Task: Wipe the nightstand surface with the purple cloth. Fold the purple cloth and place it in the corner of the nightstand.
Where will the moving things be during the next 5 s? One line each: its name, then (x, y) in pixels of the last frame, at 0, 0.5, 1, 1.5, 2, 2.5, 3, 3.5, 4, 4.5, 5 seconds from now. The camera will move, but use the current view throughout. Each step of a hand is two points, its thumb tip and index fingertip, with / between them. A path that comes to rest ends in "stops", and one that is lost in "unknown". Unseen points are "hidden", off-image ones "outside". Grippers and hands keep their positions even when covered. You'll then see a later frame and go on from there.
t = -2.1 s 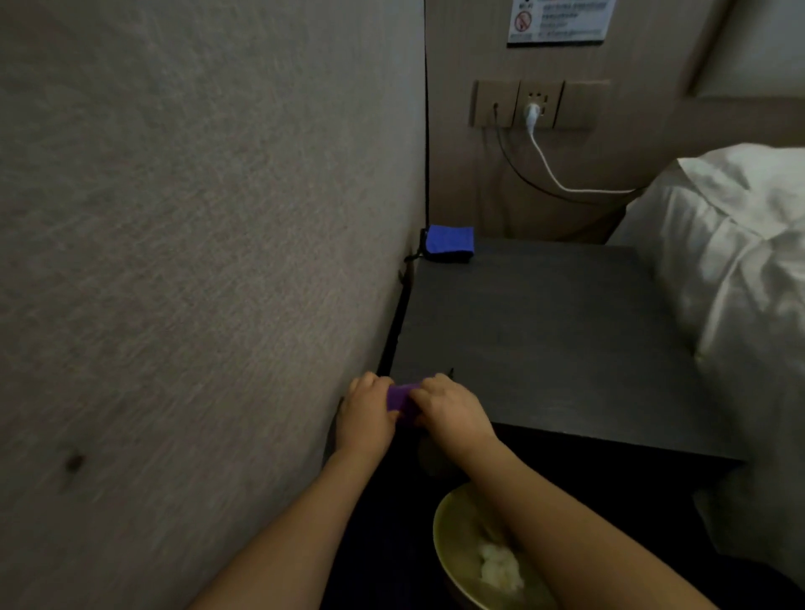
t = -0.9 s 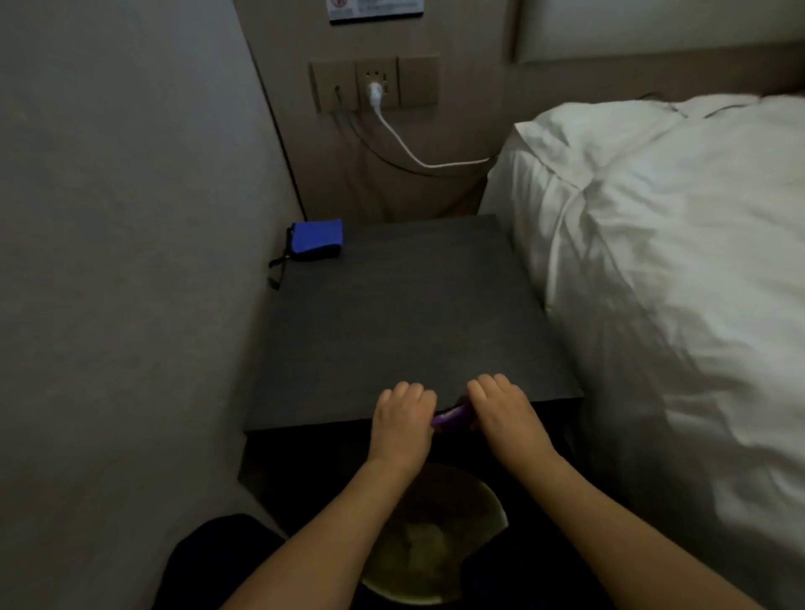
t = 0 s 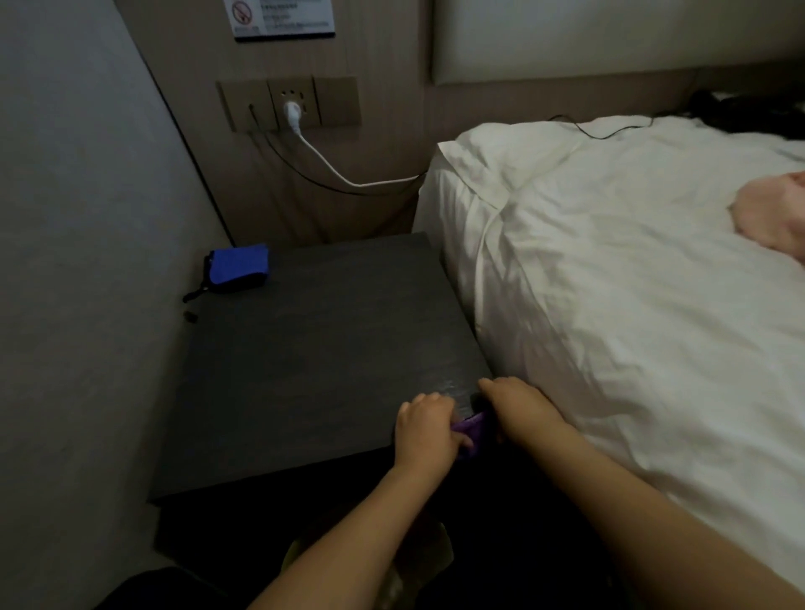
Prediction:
purple cloth: (472, 431) (441, 421) (284, 439) (201, 469) (293, 519) (368, 545) (343, 491) (299, 336) (295, 238) (296, 204) (228, 255)
blue cloth with black trim: (238, 267) (238, 267) (238, 267) (238, 267) (238, 267) (238, 267) (238, 267) (238, 267) (238, 267) (245, 283) (246, 296)
left hand: (471, 433)/(449, 417) (429, 404)/(415, 395) (271, 431)/(259, 428) (185, 467)/(169, 467) (276, 518)/(265, 521) (332, 539)/(346, 527) (320, 484)/(320, 480) (277, 317)/(275, 304) (240, 243)/(246, 240) (264, 283)/(260, 263) (266, 291)/(266, 269)
right hand: (494, 418)/(482, 392) (468, 432)/(455, 384) (312, 434)/(301, 401) (225, 452)/(219, 431) (322, 483)/(309, 466) (392, 515)/(387, 498) (364, 492)/(365, 477) (325, 335)/(330, 306) (309, 230)/(304, 222) (304, 198)/(302, 191) (237, 245)/(232, 239)

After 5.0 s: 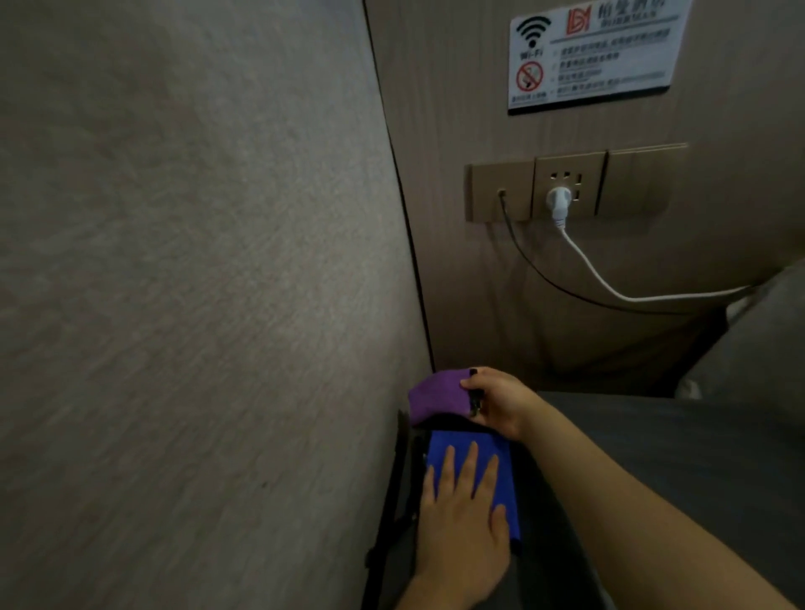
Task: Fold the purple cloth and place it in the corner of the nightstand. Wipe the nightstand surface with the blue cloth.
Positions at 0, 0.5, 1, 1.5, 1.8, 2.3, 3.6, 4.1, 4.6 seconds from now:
blue cloth with black trim: (469, 484) (459, 478) (454, 479) (482, 485) (550, 471) (546, 413) (771, 478) (584, 479) (453, 469)
left hand: (502, 488)/(497, 435) (491, 497)/(456, 432) (456, 488)/(450, 436) (496, 504)/(487, 445) (567, 494)/(552, 439) (553, 435)/(537, 389) (795, 518)/(764, 438) (598, 505)/(583, 440) (454, 497)/(451, 437)
right hand: (459, 385)/(454, 376) (481, 414)/(468, 405) (463, 485)/(455, 442) (500, 503)/(483, 453) (569, 496)/(549, 441) (561, 425)/(546, 387) outside/(790, 512) (583, 503)/(576, 445) (451, 495)/(448, 443)

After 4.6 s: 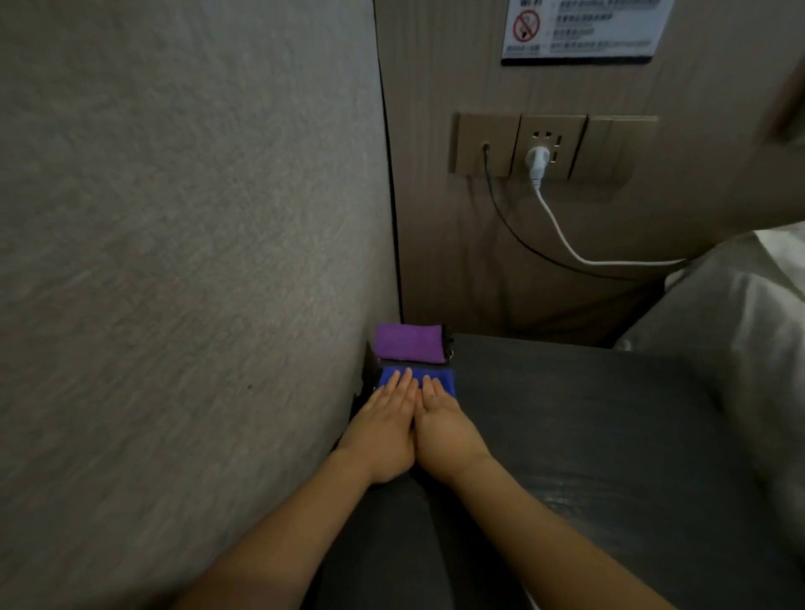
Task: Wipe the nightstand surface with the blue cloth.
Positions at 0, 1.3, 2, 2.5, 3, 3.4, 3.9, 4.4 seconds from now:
blue cloth with black trim: (416, 397) (624, 436) (705, 465) (624, 472) (447, 438) (378, 454) (459, 496) (594, 491)
left hand: (415, 421)/(417, 371) (639, 464)/(620, 407) (713, 501)/(702, 432) (623, 496)/(607, 434) (445, 465)/(438, 407) (370, 492)/(362, 430) (466, 528)/(449, 461) (606, 522)/(580, 456)
right hand: (413, 418)/(414, 375) (633, 451)/(624, 407) (718, 490)/(714, 436) (627, 487)/(624, 440) (446, 455)/(451, 409) (373, 474)/(376, 427) (462, 525)/(458, 464) (600, 521)/(592, 460)

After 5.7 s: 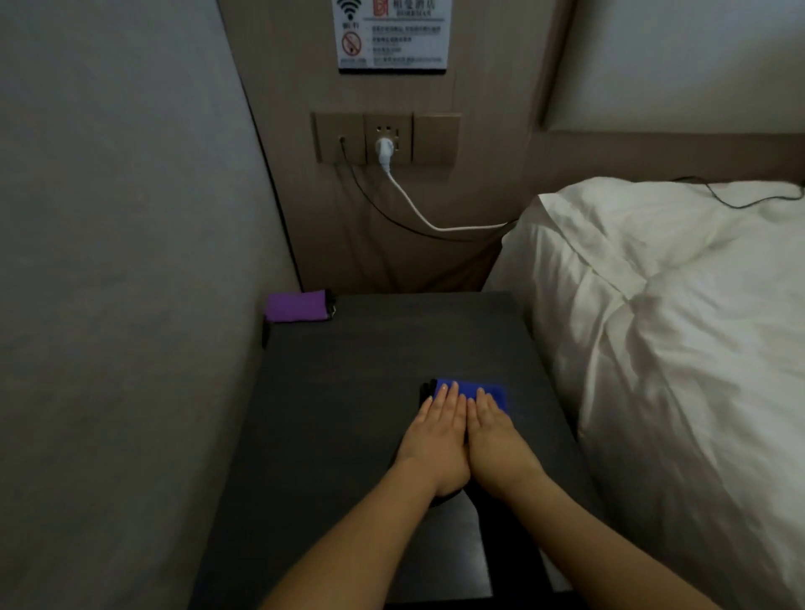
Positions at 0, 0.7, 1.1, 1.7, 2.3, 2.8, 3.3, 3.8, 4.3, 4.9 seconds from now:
blue cloth with black trim: (469, 411) (309, 403) (283, 425) (350, 437) (471, 420) (530, 438) (501, 463) (384, 452) (264, 470) (291, 497)
left hand: (465, 440)/(464, 387) (309, 435)/(305, 380) (290, 457)/(277, 402) (360, 471)/(344, 413) (475, 447)/(461, 396) (532, 463)/(515, 413) (494, 497)/(489, 435) (377, 486)/(375, 424) (261, 509)/(255, 444) (297, 541)/(282, 471)
right hand: (466, 429)/(469, 392) (309, 416)/(312, 381) (282, 442)/(282, 403) (354, 455)/(349, 413) (475, 437)/(470, 399) (535, 456)/(528, 415) (504, 481)/(504, 438) (384, 468)/(389, 426) (264, 487)/(271, 443) (295, 521)/(294, 470)

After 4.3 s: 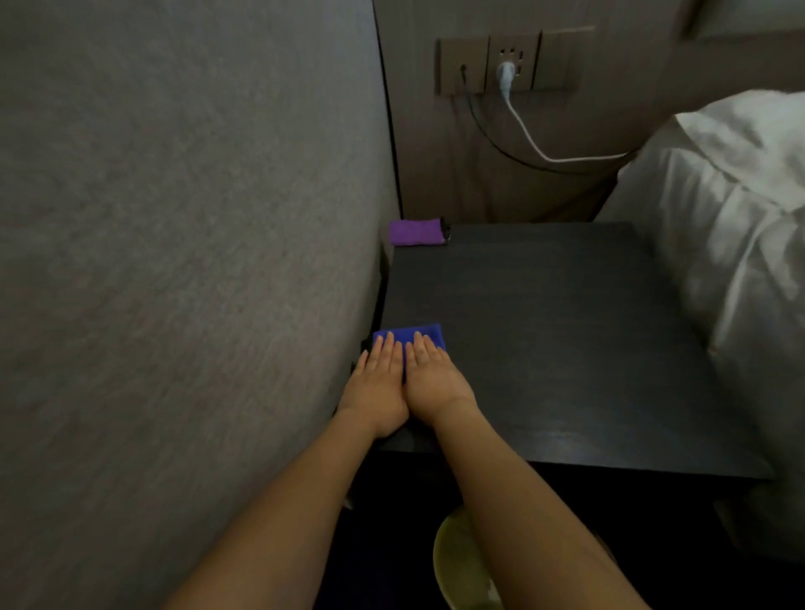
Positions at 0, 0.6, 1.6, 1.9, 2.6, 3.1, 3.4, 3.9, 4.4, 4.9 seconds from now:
blue cloth with black trim: (406, 356) (432, 376) (683, 375) (705, 389) (621, 413) (438, 402) (389, 418) (400, 424) (438, 427) (548, 434)
left hand: (405, 385)/(397, 335) (439, 409)/(422, 357) (694, 397)/(668, 348) (715, 415)/(693, 363) (628, 437)/(609, 384) (437, 425)/(426, 377) (369, 450)/(374, 393) (386, 449)/(390, 399) (426, 445)/(432, 398) (536, 453)/(542, 403)
right hand: (409, 366)/(410, 336) (438, 394)/(432, 357) (685, 395)/(681, 350) (705, 412)/(712, 369) (619, 433)/(619, 384) (439, 419)/(436, 376) (385, 439)/(383, 392) (417, 452)/(404, 409) (459, 493)/(446, 441) (561, 474)/(545, 419)

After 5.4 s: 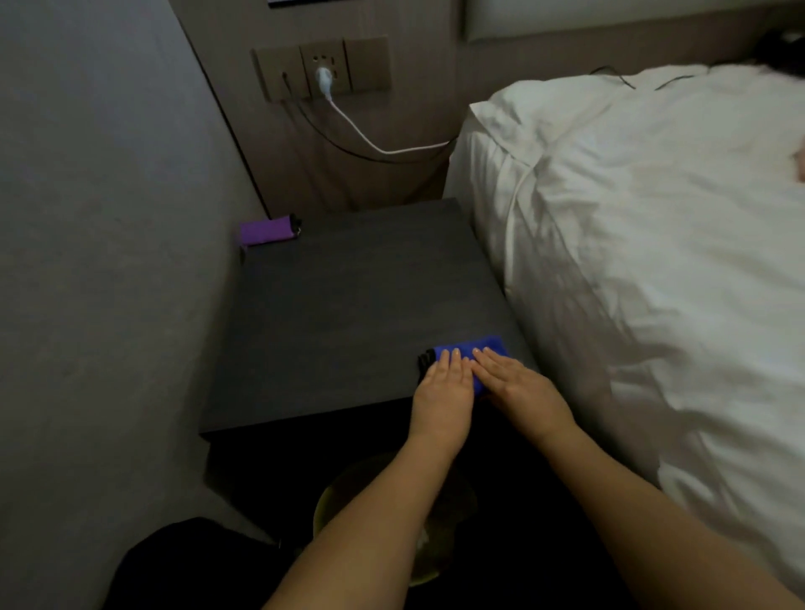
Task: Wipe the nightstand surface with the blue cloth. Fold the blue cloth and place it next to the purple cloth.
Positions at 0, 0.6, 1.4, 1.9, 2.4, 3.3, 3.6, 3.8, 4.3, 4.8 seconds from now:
blue cloth with black trim: (472, 367) (492, 370) (257, 410) (325, 415) (387, 473) (387, 416) (346, 338) (331, 294) (347, 233) (290, 259)
left hand: (461, 380)/(466, 344) (468, 384)/(484, 349) (207, 469)/(241, 454) (302, 444)/(314, 402) (368, 447)/(366, 438) (356, 398)/(361, 382) (313, 315)/(320, 309) (300, 265)/(304, 262) (265, 237)/(265, 221) (261, 234)/(269, 229)
right hand: (497, 425)/(477, 378) (506, 396)/(497, 386) (276, 482)/(267, 440) (342, 422)/(321, 393) (411, 477)/(402, 429) (405, 430)/(407, 422) (355, 337)/(355, 329) (338, 283)/(335, 281) (357, 219)/(354, 223) (297, 249)/(300, 247)

